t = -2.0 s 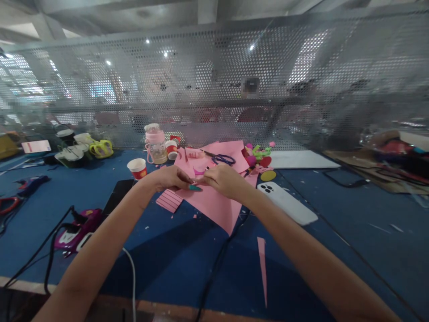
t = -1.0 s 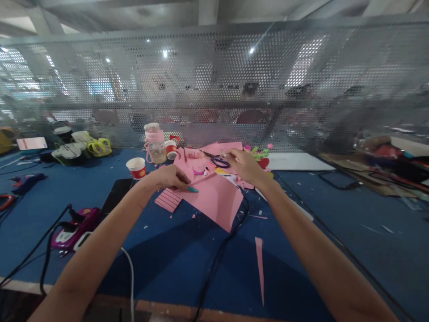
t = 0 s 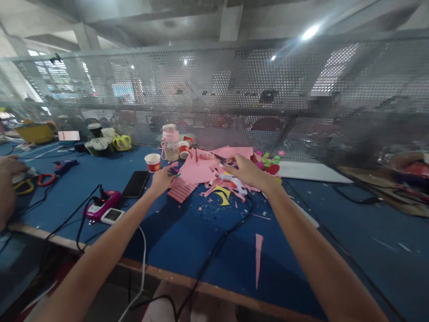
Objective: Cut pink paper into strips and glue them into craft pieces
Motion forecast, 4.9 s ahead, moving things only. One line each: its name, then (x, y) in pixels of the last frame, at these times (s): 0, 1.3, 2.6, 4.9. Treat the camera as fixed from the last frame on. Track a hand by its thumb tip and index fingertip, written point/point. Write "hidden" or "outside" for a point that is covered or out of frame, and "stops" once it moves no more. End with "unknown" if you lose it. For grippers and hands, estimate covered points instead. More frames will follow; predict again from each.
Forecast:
black smartphone: (135, 184) (147, 177) (158, 168) (139, 184)
left hand: (177, 176)/(177, 172) (152, 164)/(153, 170) (163, 176)/(153, 156) (140, 166)/(136, 175)

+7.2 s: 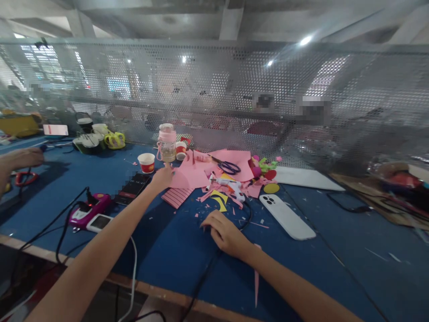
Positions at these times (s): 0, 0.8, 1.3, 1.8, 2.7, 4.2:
pink paper sheet with rolled edge: hidden (206, 199) (205, 202) (203, 207) (201, 206) (209, 197)
right hand: (212, 226)/(201, 229) (218, 201)/(217, 198) (221, 200)/(219, 199) (220, 202)/(218, 200) (220, 203)/(217, 199) (248, 190)/(252, 193)

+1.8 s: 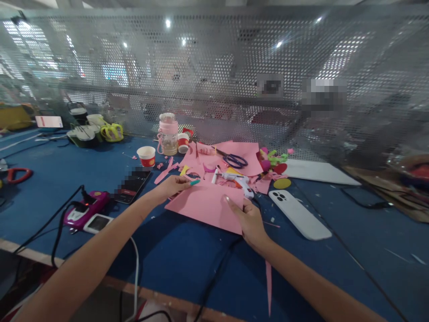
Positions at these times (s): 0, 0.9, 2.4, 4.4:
pink paper sheet with rolled edge: (208, 205) (206, 203) (213, 193) (215, 206)
white hot glue gun: (240, 182) (240, 182) (240, 182) (272, 170)
white marker pen: (214, 175) (214, 175) hidden (214, 159)
left hand: (196, 183)/(192, 188) (193, 185)/(187, 188) (188, 182)/(191, 177) (211, 169)/(208, 174)
right hand: (227, 199)/(224, 197) (226, 201)/(223, 196) (257, 186)/(261, 188) (255, 173)/(265, 175)

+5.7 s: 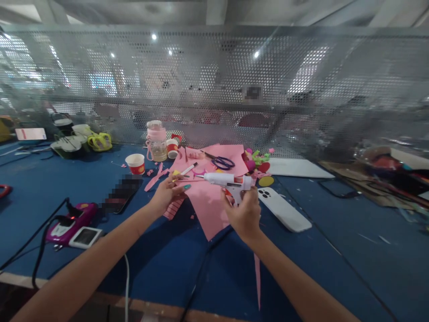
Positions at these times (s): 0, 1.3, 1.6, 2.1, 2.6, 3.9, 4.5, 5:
pink paper sheet with rolled edge: (208, 207) (215, 215) (214, 216) (214, 216) (213, 212) (207, 208) (199, 184) (208, 217)
white hot glue gun: (229, 182) (216, 189) (215, 190) (216, 189) (218, 189) (248, 177) (242, 187) (246, 192)
left hand: (189, 186)/(185, 176) (198, 197)/(194, 181) (199, 199)/(194, 181) (199, 195)/(190, 180) (198, 194)/(188, 179) (185, 187)/(177, 172) (173, 182)/(175, 174) (190, 199)/(187, 186)
right hand: (223, 190)/(237, 186) (223, 195)/(226, 198) (222, 194)/(225, 197) (224, 194)/(225, 198) (228, 193)/(228, 198) (242, 185)/(252, 183) (240, 179)/(243, 180) (216, 191)/(218, 207)

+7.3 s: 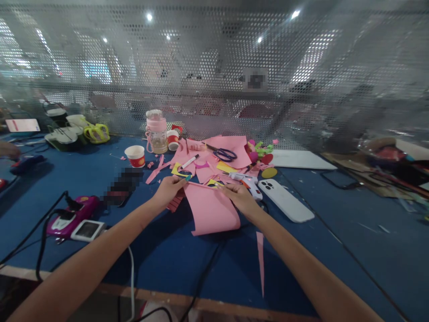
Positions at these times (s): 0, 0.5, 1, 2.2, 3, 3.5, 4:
pink paper sheet with rolled edge: (212, 210) (212, 212) (211, 212) (208, 222) stops
left hand: (191, 179)/(187, 185) (190, 180)/(190, 186) (187, 173)/(187, 178) (200, 194)/(183, 200) (197, 193)/(185, 201) (195, 189)/(189, 198) (194, 189)/(189, 197)
right hand: (217, 186)/(228, 197) (217, 187)/(227, 197) (218, 187)/(225, 197) (212, 194)/(224, 204) (209, 195)/(219, 205) (210, 195)/(216, 204) (211, 194)/(215, 203)

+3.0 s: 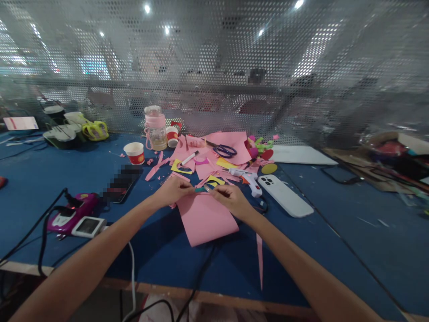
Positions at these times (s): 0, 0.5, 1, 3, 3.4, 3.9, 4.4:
left hand: (196, 189)/(184, 197) (194, 185)/(188, 195) (193, 185)/(188, 194) (189, 179)/(184, 186) (185, 178)/(175, 186) (194, 190)/(194, 195) (190, 184)/(188, 189)

